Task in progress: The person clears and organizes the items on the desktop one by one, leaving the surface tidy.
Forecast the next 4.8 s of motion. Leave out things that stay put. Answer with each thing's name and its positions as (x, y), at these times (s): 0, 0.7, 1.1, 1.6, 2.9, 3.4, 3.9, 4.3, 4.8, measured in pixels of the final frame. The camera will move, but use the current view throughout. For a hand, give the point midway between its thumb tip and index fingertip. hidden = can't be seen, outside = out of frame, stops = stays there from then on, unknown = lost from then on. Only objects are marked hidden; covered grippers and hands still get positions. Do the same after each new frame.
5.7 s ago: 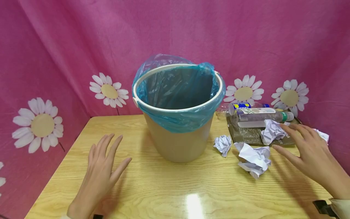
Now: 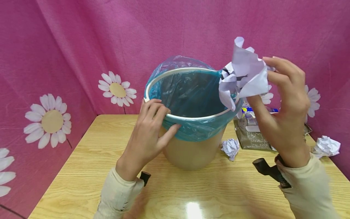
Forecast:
small crumpled white paper ball: (230, 148) (230, 148) (230, 148) (230, 148) (230, 148) (232, 148) (235, 144) (238, 142) (242, 137)
right hand: (251, 81) (233, 94) (242, 102) (251, 111) (227, 143) (229, 145) (232, 141) (234, 139) (238, 135)

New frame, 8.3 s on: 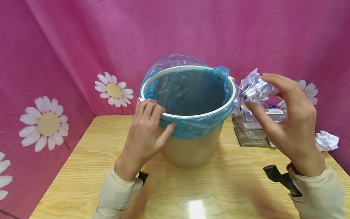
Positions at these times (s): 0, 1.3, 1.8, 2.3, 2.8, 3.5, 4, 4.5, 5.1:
small crumpled white paper ball: (257, 88) (206, 101) hidden hidden hidden hidden hidden hidden hidden
right hand: (256, 90) (209, 86) (216, 93) (240, 95) (264, 99) (281, 114) (272, 124) (273, 124) (274, 120)

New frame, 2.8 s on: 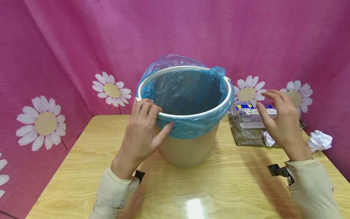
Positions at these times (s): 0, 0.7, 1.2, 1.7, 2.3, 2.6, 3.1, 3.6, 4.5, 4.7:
crumpled white paper ball: (270, 137) (270, 137) (273, 136) (274, 135) (272, 132) (271, 130) (271, 125) (270, 119) (271, 108) (272, 103)
right hand: (259, 99) (276, 114) (268, 124) (269, 124) (270, 120) (269, 118) (269, 114) (269, 109) (268, 101) (270, 99)

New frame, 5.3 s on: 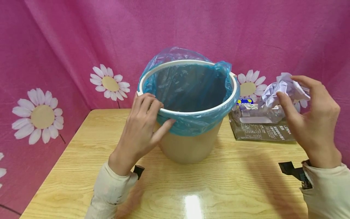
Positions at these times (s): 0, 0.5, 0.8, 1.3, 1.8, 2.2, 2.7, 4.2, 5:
crumpled white paper ball: (283, 91) (286, 90) (276, 89) (262, 77) (223, 86) (182, 114) stops
right hand: (284, 85) (290, 85) (279, 85) (266, 74) (226, 77) (234, 86) (252, 95) (283, 107) (302, 125)

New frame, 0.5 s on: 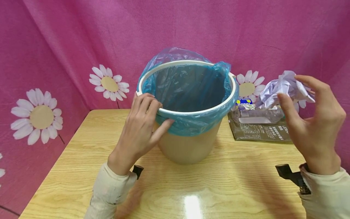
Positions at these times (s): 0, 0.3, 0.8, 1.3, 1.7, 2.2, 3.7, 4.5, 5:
crumpled white paper ball: (284, 91) (275, 89) (260, 78) (222, 86) (181, 114) stops
right hand: (288, 85) (277, 85) (264, 75) (225, 78) (233, 86) (250, 95) (282, 107) (301, 125) unknown

